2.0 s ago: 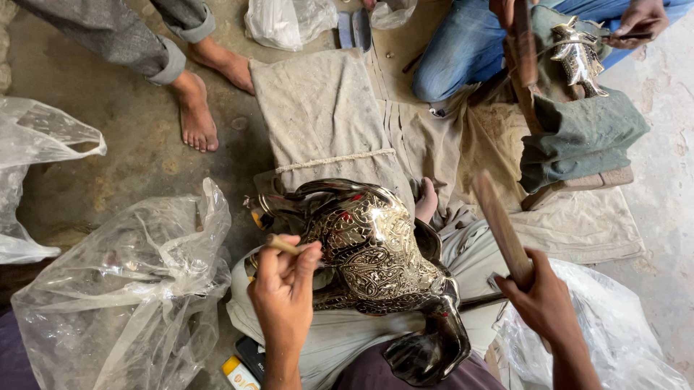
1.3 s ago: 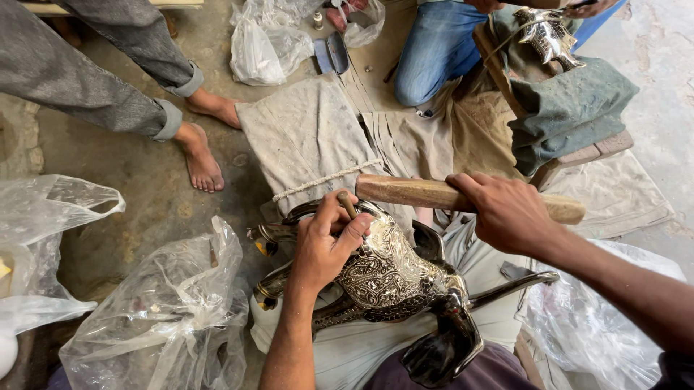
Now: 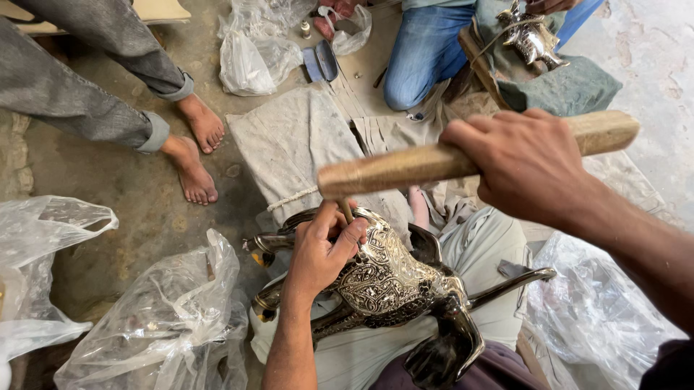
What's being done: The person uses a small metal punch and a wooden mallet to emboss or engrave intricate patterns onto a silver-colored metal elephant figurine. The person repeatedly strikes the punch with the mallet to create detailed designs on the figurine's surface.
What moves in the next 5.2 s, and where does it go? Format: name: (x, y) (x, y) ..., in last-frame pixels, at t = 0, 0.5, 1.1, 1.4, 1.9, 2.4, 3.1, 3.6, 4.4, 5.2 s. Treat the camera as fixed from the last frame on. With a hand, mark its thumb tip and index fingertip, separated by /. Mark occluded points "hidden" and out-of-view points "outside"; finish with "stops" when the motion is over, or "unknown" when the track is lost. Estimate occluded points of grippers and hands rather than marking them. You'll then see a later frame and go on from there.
light wooden mallet stick: (477, 155) (440, 156) (467, 171) (468, 172) (575, 209) (535, 293) (542, 340) stops
darker tapered wooden mallet stick: (530, 363) (530, 363) (530, 363) hidden hidden hidden (570, 366) (626, 217) (473, 182) (474, 195)
small metal punch: (347, 211) (346, 211) (346, 211) (344, 211) hidden hidden (286, 388) (307, 311) (327, 243) (311, 255)
left hand: (364, 219)/(358, 206) (362, 220)/(358, 202) (362, 217)/(361, 199) (357, 220)/(354, 205) (286, 387)/(275, 381) outside/(280, 376) (288, 382)/(281, 383) (330, 306)/(312, 294) (354, 235)/(329, 228) (337, 250)/(317, 237)
right hand: (479, 158)/(458, 147) (479, 175)/(453, 151) (478, 160)/(463, 152) (479, 156)/(470, 153) (586, 224)/(605, 202) (532, 304)/(561, 272) (536, 363)/(567, 363) (579, 257)/(606, 235) (476, 179)/(444, 162) (495, 221)/(469, 182)

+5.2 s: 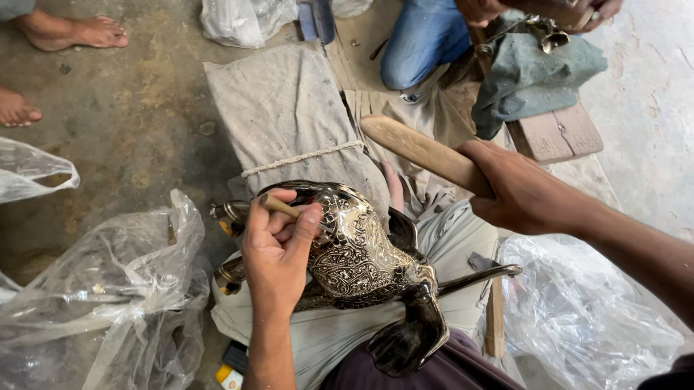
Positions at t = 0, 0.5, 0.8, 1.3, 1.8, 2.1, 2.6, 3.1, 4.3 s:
darker tapered wooden mallet stick: (461, 170) (467, 159) (412, 118) (379, 110) (420, 115) (455, 123) (470, 130) (460, 152) (475, 158)
small metal punch: (286, 209) (310, 194) (306, 192) (306, 192) (310, 193) (317, 199) (319, 198) (321, 207) (319, 215)
left hand: (315, 207)/(295, 192) (330, 195)/(316, 185) (327, 193)/(318, 191) (327, 192)/(320, 192) (331, 197)/(323, 187) (336, 198)/(327, 196) (338, 202)/(327, 182) (340, 208)/(331, 204) (338, 218)/(325, 206)
right hand: (475, 201)/(455, 159) (453, 159)/(436, 144) (403, 132)/(377, 97) (413, 131)/(372, 84) (401, 133)/(381, 103) (408, 122)/(392, 105) (427, 127)/(407, 115) (463, 148)/(433, 132) (458, 161)/(439, 141)

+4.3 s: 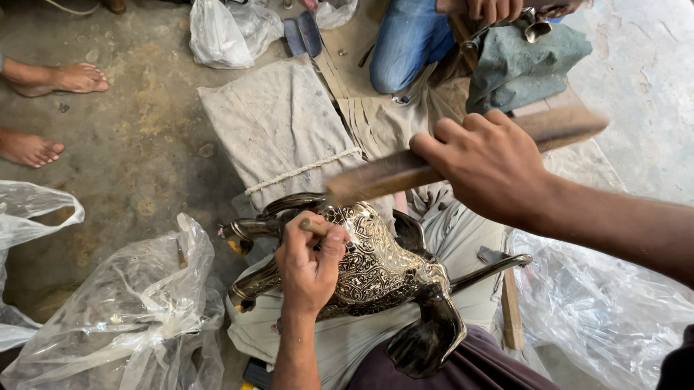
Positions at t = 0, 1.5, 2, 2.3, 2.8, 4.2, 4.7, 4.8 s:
darker tapered wooden mallet stick: (466, 156) (445, 163) (443, 161) (419, 164) (417, 105) (483, 185) (414, 222) (460, 205)
small metal punch: (319, 229) (329, 234) (330, 231) (330, 227) (328, 216) hidden hidden hidden
left hand: (338, 229)/(325, 219) (346, 237)/(343, 229) (344, 236)/(339, 231) (345, 234)/(340, 227) (343, 224)/(337, 201) (343, 248)/(323, 229) (347, 254)/(347, 243) (347, 247)/(341, 240)
right hand: (450, 161)/(429, 143) (422, 156)/(406, 134) (435, 154)/(427, 141) (435, 154)/(424, 149) (414, 162)/(407, 114) (418, 196)/(387, 182) (418, 206)/(390, 184) (417, 207)/(395, 184)

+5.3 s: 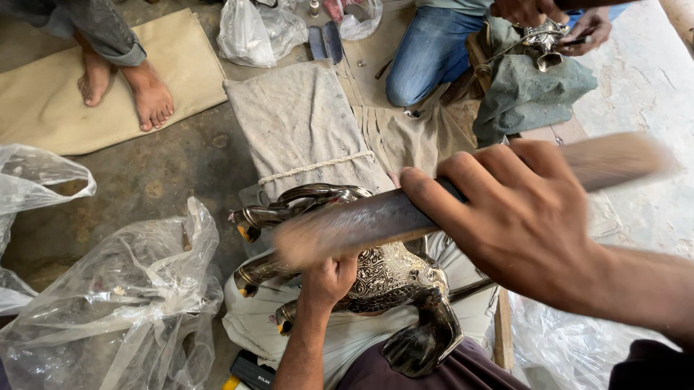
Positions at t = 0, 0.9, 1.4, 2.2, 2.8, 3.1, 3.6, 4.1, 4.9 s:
darker tapered wooden mallet stick: (472, 199) (507, 201) (460, 178) (506, 171) (473, 238) (473, 231) (464, 189) (484, 172) (479, 147)
small metal punch: hidden hidden (334, 244) (315, 245) (298, 245) (341, 221) (356, 210) (356, 215) (360, 210)
left hand: (350, 246)/(347, 244) (354, 243)/(350, 243) (353, 237)/(353, 229) (356, 241)/(357, 240) (324, 252)/(304, 235) (357, 233)/(342, 205) (366, 224)/(354, 193) (364, 223)/(355, 194) (368, 225)/(362, 197)
right hand: (434, 205)/(420, 181) (447, 205)/(428, 181) (447, 168)/(434, 144) (449, 183)/(424, 162) (474, 263)/(476, 230) (480, 257)/(476, 216) (460, 184)/(442, 167) (485, 175)/(456, 136) (481, 191)/(465, 138)

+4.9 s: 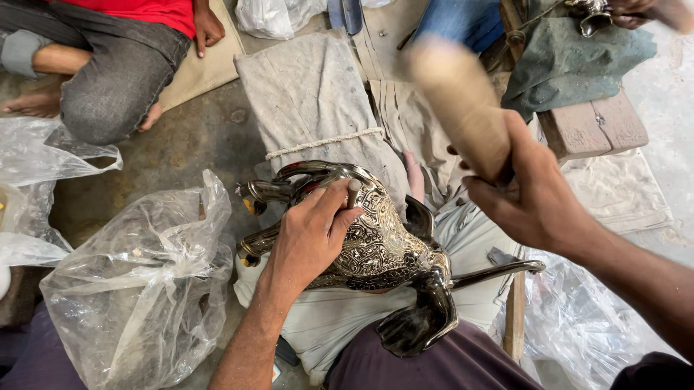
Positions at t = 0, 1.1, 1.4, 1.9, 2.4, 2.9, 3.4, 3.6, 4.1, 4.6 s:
darker tapered wooden mallet stick: (483, 130) (493, 184) (473, 179) (470, 127) (495, 166) (492, 162) (467, 157) (466, 164) (463, 165) (472, 165)
small metal punch: (352, 195) (350, 201) (340, 185) (347, 182) (327, 193) (345, 206) (341, 205) (342, 206) (344, 204) (304, 223)
left hand: (360, 210)/(354, 182) (357, 216)/(353, 184) (356, 203)/(342, 169) (359, 204)/(345, 174) (342, 201)/(330, 186) (355, 220)/(346, 193) (351, 219)/(343, 191) (351, 220)/(344, 193) (351, 218)/(345, 194) (321, 226)/(311, 214)
right hand: (484, 179)/(466, 121) (492, 188)/(474, 152) (485, 188)/(460, 158) (486, 160)/(465, 106) (501, 174)/(469, 138) (471, 158)/(462, 146) (453, 165)/(449, 143) (451, 171)/(448, 148) (473, 183)/(455, 147) (457, 188)/(472, 171)

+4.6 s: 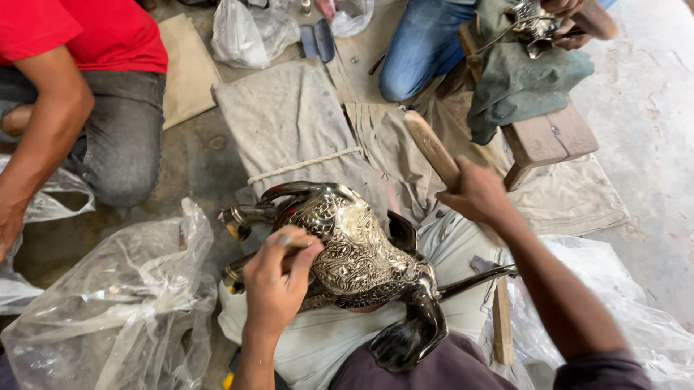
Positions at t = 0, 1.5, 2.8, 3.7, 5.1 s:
darker tapered wooden mallet stick: (453, 175) hidden (516, 261) (452, 216) (395, 183)
small metal punch: (297, 242) (271, 294) (276, 287) (315, 237) (309, 238)
left hand: (314, 243)/(304, 232) (292, 296)/(277, 287) (296, 289)/(282, 280) (333, 244)/(321, 224) (329, 242)/(315, 233)
right hand: (442, 198)/(454, 181) (414, 214)/(414, 208) (534, 295)/(508, 243) (452, 238)/(457, 205) (424, 186)/(380, 160)

